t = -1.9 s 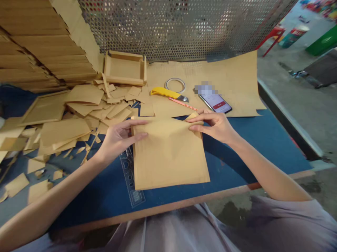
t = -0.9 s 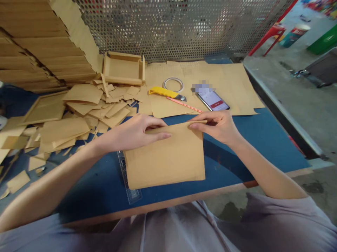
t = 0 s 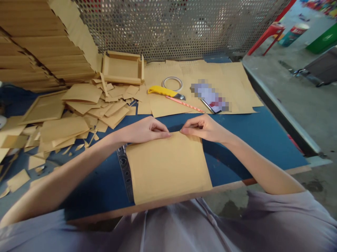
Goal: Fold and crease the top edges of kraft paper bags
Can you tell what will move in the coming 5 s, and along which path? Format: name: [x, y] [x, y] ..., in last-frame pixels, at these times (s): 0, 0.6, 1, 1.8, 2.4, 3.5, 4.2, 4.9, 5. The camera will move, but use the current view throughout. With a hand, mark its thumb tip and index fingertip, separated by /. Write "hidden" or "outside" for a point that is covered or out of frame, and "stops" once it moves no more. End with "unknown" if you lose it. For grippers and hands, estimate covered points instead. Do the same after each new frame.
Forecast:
kraft paper bag: [170, 165] [172, 156] [170, 157] [169, 161] [169, 167] [170, 169] [171, 171] [172, 163] [168, 164]
left hand: [172, 137]/[168, 144] [156, 138]/[152, 138] [154, 136]/[145, 144] [154, 139]/[155, 139] [160, 142]/[159, 145] [169, 143]/[170, 144] [172, 143]/[170, 146] [151, 140]/[151, 144] [148, 140]/[147, 144]
right hand: [181, 135]/[180, 137] [187, 130]/[185, 130] [184, 131]/[185, 132] [185, 131]/[185, 134] [183, 138]/[182, 137] [180, 140]/[180, 142] [175, 139]/[173, 144] [188, 131]/[189, 134] [190, 129]/[192, 133]

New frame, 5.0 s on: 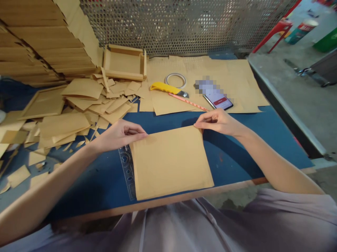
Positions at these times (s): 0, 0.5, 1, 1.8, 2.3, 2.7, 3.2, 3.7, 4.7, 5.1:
kraft paper bag: [170, 162] [175, 161] [168, 155] [174, 157] [175, 155] [174, 153] [165, 159] [164, 161] [172, 160] [172, 154]
left hand: [150, 138]/[149, 141] [170, 133]/[167, 136] [174, 127]/[173, 129] [170, 128]/[167, 132] [147, 133]/[146, 135] [143, 132]/[142, 135] [153, 128]/[156, 146] [164, 128]/[162, 120] [164, 134]/[157, 121] [152, 129]/[147, 130]
right hand: [194, 127]/[195, 131] [191, 123]/[193, 128] [188, 125]/[188, 125] [190, 123]/[190, 126] [191, 122]/[191, 124] [192, 121]/[190, 123] [190, 133]/[185, 121] [191, 140]/[181, 117] [189, 129]/[188, 125] [197, 146]/[188, 136]

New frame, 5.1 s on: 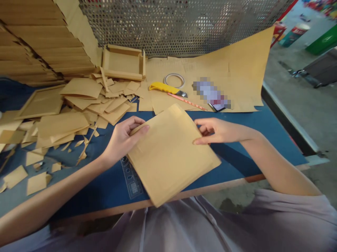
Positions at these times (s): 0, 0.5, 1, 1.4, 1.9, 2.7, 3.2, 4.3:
kraft paper bag: [171, 153] [185, 150] [186, 150] [186, 149] [185, 149] [193, 151] [197, 151] [201, 150]
pink pencil: [187, 102] [187, 102] [187, 102] [183, 103] [178, 126] [188, 133] [191, 131] [197, 131]
clear plastic stencil ruler: [128, 169] [128, 169] [128, 169] [128, 169] [128, 169] [122, 165] [132, 160] [185, 137]
left hand: [152, 128]/[146, 129] [161, 157]/[164, 146] [171, 181]/[179, 153] [173, 180]/[179, 152] [174, 179]/[177, 150] [102, 156]/[122, 149] [103, 156]/[122, 151] [172, 149]/[178, 144]
right hand: [196, 144]/[187, 135] [188, 124]/[184, 115] [185, 117]/[179, 114] [188, 104]/[186, 102] [171, 124]/[165, 121] [182, 147]/[174, 131] [185, 141]/[177, 126] [187, 137]/[177, 134]

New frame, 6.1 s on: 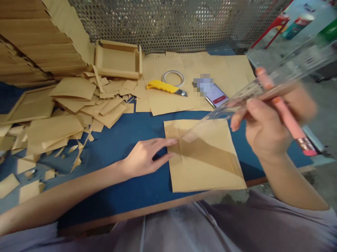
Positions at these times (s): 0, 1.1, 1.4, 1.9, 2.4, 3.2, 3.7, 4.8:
pink pencil: hidden [196, 140] [200, 139] [201, 137] [203, 135] [203, 135] [202, 134] [201, 124]
left hand: [173, 154]/[177, 143] [170, 153]/[172, 147] [172, 162]/[177, 151] [170, 157]/[176, 145] stops

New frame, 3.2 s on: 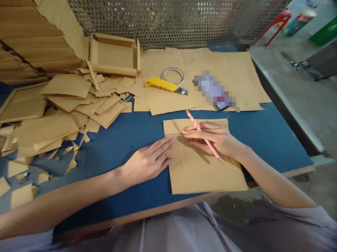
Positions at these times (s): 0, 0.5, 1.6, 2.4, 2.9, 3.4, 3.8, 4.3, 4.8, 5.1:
pink pencil: [204, 136] [204, 135] [202, 124] [202, 124] [206, 122] [206, 122] [210, 120] stops
right hand: [192, 142]/[185, 137] [192, 141]/[184, 138] [183, 114]/[181, 134] [182, 114]/[179, 134] [186, 111]/[183, 132] [186, 111]/[183, 132] [189, 109]/[185, 130] [189, 109]/[187, 131] [190, 108]/[188, 130] [191, 107]/[187, 127]

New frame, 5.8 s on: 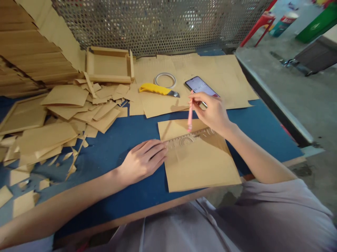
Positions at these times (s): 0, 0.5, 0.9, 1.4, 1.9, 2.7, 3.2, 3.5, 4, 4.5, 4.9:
kraft paper bag: [197, 154] [197, 154] [198, 154] [189, 163] [170, 156] [157, 164] [165, 159] [163, 160] [161, 166] [159, 171] [162, 157]
pink pencil: [191, 111] [174, 110] [174, 117] [173, 124] [168, 116] [161, 103] [163, 97] stops
clear plastic stencil ruler: [187, 139] [184, 143] [153, 161] [102, 140] stops
left hand: [165, 155]/[169, 150] [156, 155]/[164, 150] [110, 168]/[136, 158] [98, 147]/[107, 133] [144, 146]/[143, 137] [136, 131]/[129, 139] [142, 127]/[134, 141] [154, 129]/[155, 118] [168, 132]/[168, 121] [168, 136]/[166, 125] [166, 130]/[165, 115]
right hand: [191, 102]/[186, 100] [184, 109]/[182, 109] [176, 125]/[181, 116] [177, 134]/[184, 129] [182, 114]/[190, 124] [170, 101]/[171, 102] [170, 128]/[165, 127] [169, 124]/[165, 126] [170, 129]/[164, 132] [171, 132]/[169, 125] [171, 128]/[170, 131]

